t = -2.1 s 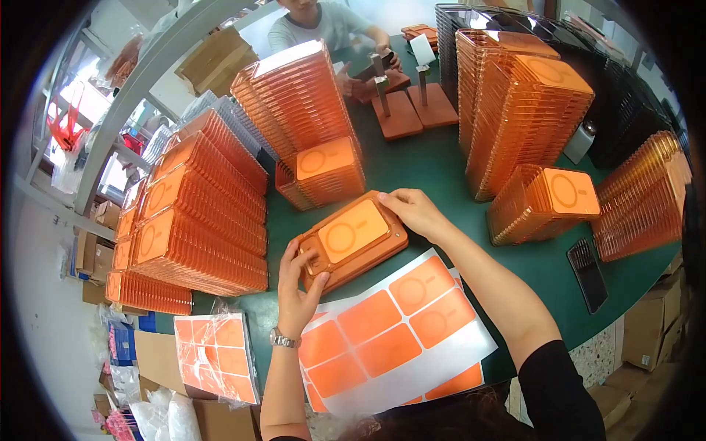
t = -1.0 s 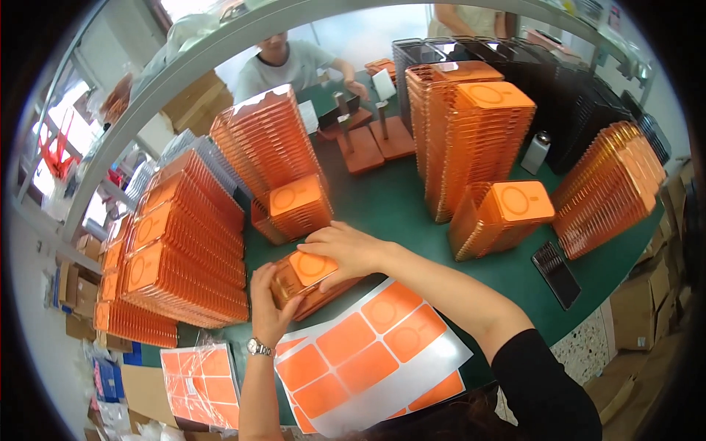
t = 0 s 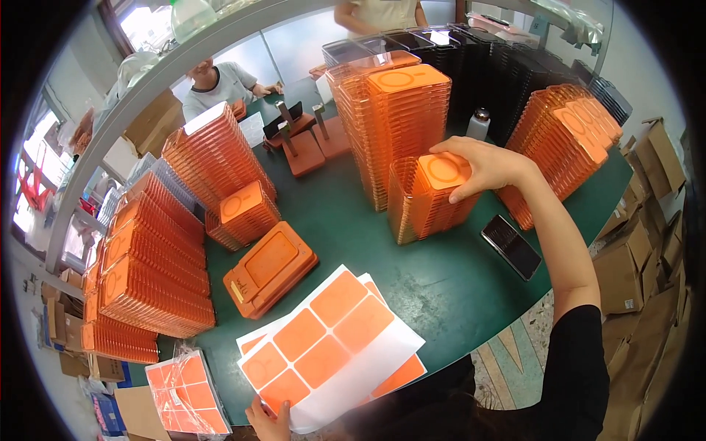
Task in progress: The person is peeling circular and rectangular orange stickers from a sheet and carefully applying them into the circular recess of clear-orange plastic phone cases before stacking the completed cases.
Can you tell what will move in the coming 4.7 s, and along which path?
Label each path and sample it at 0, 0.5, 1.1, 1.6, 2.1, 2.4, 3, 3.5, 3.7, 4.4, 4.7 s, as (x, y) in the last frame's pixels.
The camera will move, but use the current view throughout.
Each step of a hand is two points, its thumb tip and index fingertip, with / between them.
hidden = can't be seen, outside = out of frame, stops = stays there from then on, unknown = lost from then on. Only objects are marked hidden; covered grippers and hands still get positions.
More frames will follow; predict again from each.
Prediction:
clear-orange phone case: (235, 205) (235, 205) (235, 205) (235, 205) (235, 205) (235, 205) (235, 205) (237, 206) (230, 208) (264, 262) (267, 265)
orange rectangular sticker: (284, 392) (284, 392) (284, 392) (297, 395) (293, 391) (290, 386) (275, 256) (279, 258) (279, 257) hidden hidden
left hand: (286, 403)/(258, 397) (279, 403)/(263, 403) (258, 394)/(258, 398) (318, 421)/(299, 399) (307, 412)/(309, 407) (303, 408)/(309, 408) (230, 351)/(219, 338) (222, 235)/(218, 228) (216, 237)/(214, 234) (255, 299)/(232, 277) (251, 296)/(225, 282)
right hand: (454, 201)/(437, 150) (485, 154)/(473, 148) (487, 201)/(473, 170) (300, 403)/(280, 390) (308, 405)/(298, 401) (297, 385)/(296, 385) (254, 248)/(258, 241) (259, 262)/(258, 259) (259, 268)/(258, 263) (284, 227)/(298, 240) (285, 233)/(299, 246)

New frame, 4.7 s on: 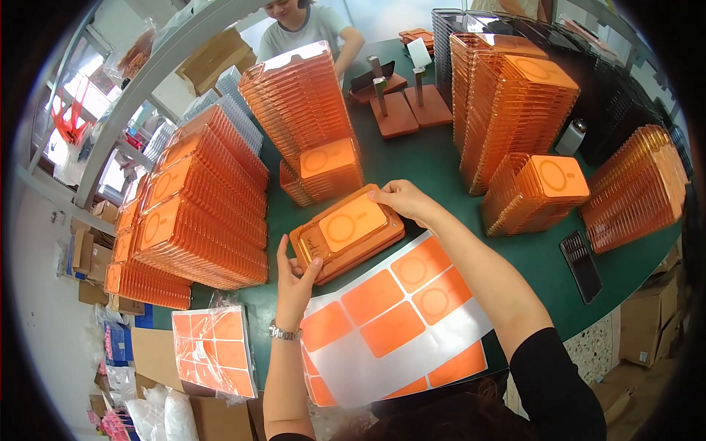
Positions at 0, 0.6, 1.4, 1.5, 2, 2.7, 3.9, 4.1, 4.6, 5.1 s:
clear-orange phone case: (343, 227) (335, 232) (542, 168) (541, 167) (548, 168) (557, 170) (532, 159) (538, 162) (535, 161) (539, 167)
orange rectangular sticker: (393, 329) (393, 329) (393, 329) (393, 329) (393, 329) (393, 329) (393, 329) (393, 329) (393, 329) (375, 338)
short stack of orange phone cases: (531, 197) (531, 197) (531, 197) (531, 197) (531, 197) (531, 197) (524, 188) (532, 190) (530, 189) (520, 187)
left hand: (317, 258)/(286, 237) (322, 266)/(297, 230) (313, 354)/(280, 342) (313, 355)/(282, 341) (371, 314)/(338, 281) (509, 207)/(495, 174) (475, 182)/(475, 178) (490, 164)/(490, 158) (493, 158)/(472, 151) (416, 387)/(416, 373)
right hand: (368, 195)/(380, 212) (355, 251)/(337, 202) (553, 200)/(546, 144) (554, 201)/(545, 146) (558, 201)/(550, 142) (586, 172)/(580, 128) (582, 186)/(549, 172) (598, 180)/(567, 158) (591, 174)/(565, 153) (411, 350)/(408, 340)

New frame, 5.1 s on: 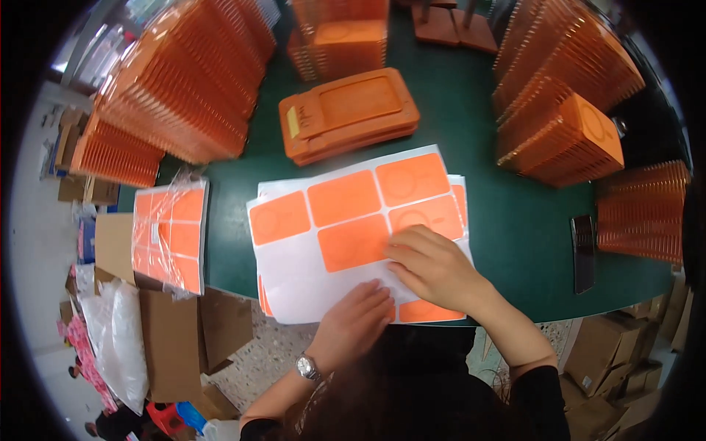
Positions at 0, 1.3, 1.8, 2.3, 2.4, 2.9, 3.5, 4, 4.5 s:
clear-orange phone case: (340, 33) (340, 33) (340, 33) (338, 34) (339, 42) (350, 107) (353, 110) (327, 92) (580, 114)
orange rectangular sticker: (355, 243) (331, 152) (359, 111) (363, 107) (363, 107) hidden hidden hidden hidden
left hand: (385, 318)/(389, 301) (379, 326)/(387, 306) (268, 107)/(273, 93) (298, 61)/(296, 57) (294, 79)/(294, 76) (310, 144)/(303, 113) (307, 145)/(278, 104) (297, 121)/(274, 73) (397, 289)/(411, 251)
right hand: (393, 270)/(393, 258) (363, 141)/(365, 131) (359, 95)/(358, 86) (422, 84)/(428, 80) (433, 91)/(438, 89) (393, 80)/(396, 97) (386, 115)/(398, 81) (351, 135)/(342, 75) (583, 157)/(595, 90)

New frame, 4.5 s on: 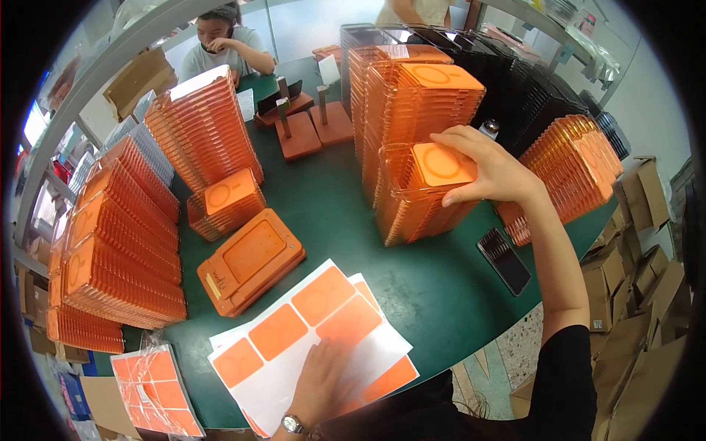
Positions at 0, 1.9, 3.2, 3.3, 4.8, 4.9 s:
clear-orange phone case: (432, 165) (454, 169) stops
clear-orange phone case: (224, 194) (224, 194) (252, 253) (251, 254) (277, 209) (400, 204)
orange rectangular sticker: (350, 323) (277, 260) hidden hidden hidden hidden
left hand: (353, 379)/(347, 349) (360, 399)/(365, 382) (237, 296)/(223, 274) (236, 295)/(219, 271) (199, 330)/(166, 305) (206, 368)/(183, 354)
right hand: (447, 204)/(437, 134) (274, 242)/(273, 234) (280, 213)/(288, 222) (278, 213)/(287, 226) (320, 266)/(272, 196) (458, 254)/(336, 192)

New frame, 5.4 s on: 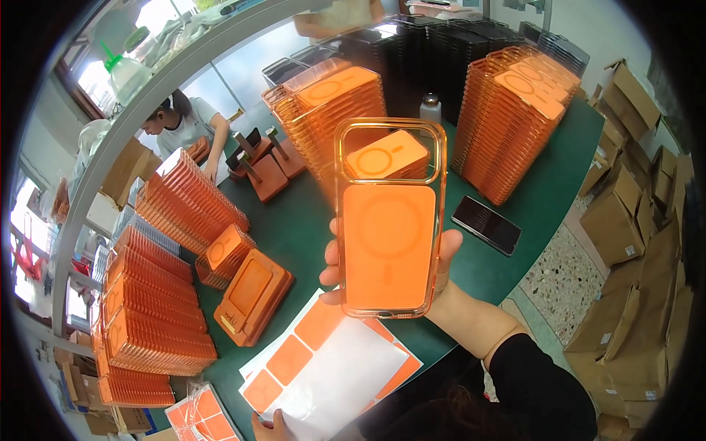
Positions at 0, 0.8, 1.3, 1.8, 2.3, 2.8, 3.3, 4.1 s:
clear-orange phone case: (389, 218) (373, 156) (369, 161) (377, 159) stops
white sheet of orange stickers: (324, 369) (329, 360) (336, 360) (351, 358) (362, 357) (356, 363) (361, 364) (362, 363)
orange rectangular sticker: (261, 391) (261, 391) (261, 391) (278, 379) (281, 378) (278, 379) (280, 380) (296, 377)
left hand: (277, 410)/(253, 411) (275, 409)/(267, 398) (283, 407)/(277, 396) (297, 399)/(298, 393) (301, 399)/(301, 394) (294, 399)/(296, 388) (294, 396)/(299, 392) (286, 390)/(291, 383)
right hand: (473, 228)/(329, 224) (403, 184)/(376, 127) (403, 177)/(370, 131) (294, 394)/(285, 391) (293, 389)/(290, 387) (280, 378)/(274, 374) (287, 396)/(280, 384) (312, 400)/(312, 396)

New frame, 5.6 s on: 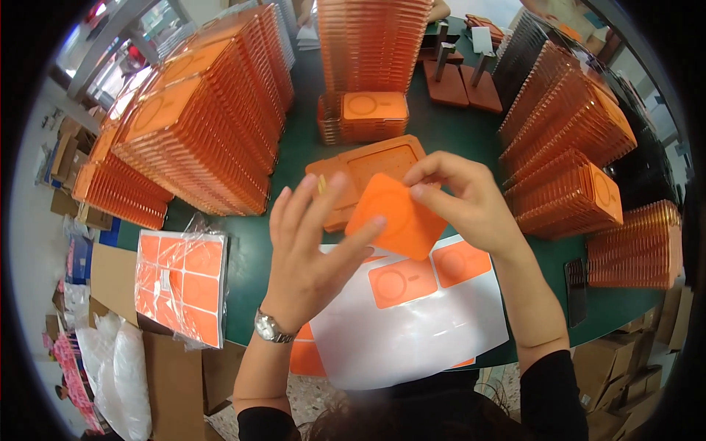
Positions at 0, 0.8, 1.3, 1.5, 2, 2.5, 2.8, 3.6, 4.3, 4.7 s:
clear-orange phone case: (364, 107) (364, 107) (363, 106) (363, 108) (355, 109) (367, 170) (368, 171) (356, 177) (618, 210) (632, 224)
white sheet of orange stickers: (406, 314) (406, 314) (406, 314) (406, 314) (406, 314) (406, 314) (406, 314) (406, 314) (412, 297) (406, 303)
orange rectangular sticker: (397, 217) (388, 180) (380, 169) (379, 173) (375, 175) hidden hidden hidden hidden hidden
left hand: (356, 244)/(369, 220) (376, 170)/(373, 163) (334, 127)/(333, 116) (336, 135)/(332, 122) (324, 132)/(319, 130) (343, 206)/(334, 201) (336, 201)/(314, 175) (334, 212)/(322, 155) (413, 348)/(424, 305) (403, 358)/(414, 318)
right hand: (419, 190)/(414, 184) (400, 163)/(398, 156) (386, 151)/(384, 147) (386, 157)/(383, 153) (386, 159)/(377, 154) (419, 143)/(418, 141) (404, 145)/(408, 163) (381, 206)/(375, 143) (663, 273)/(611, 169) (668, 283)/(635, 189)

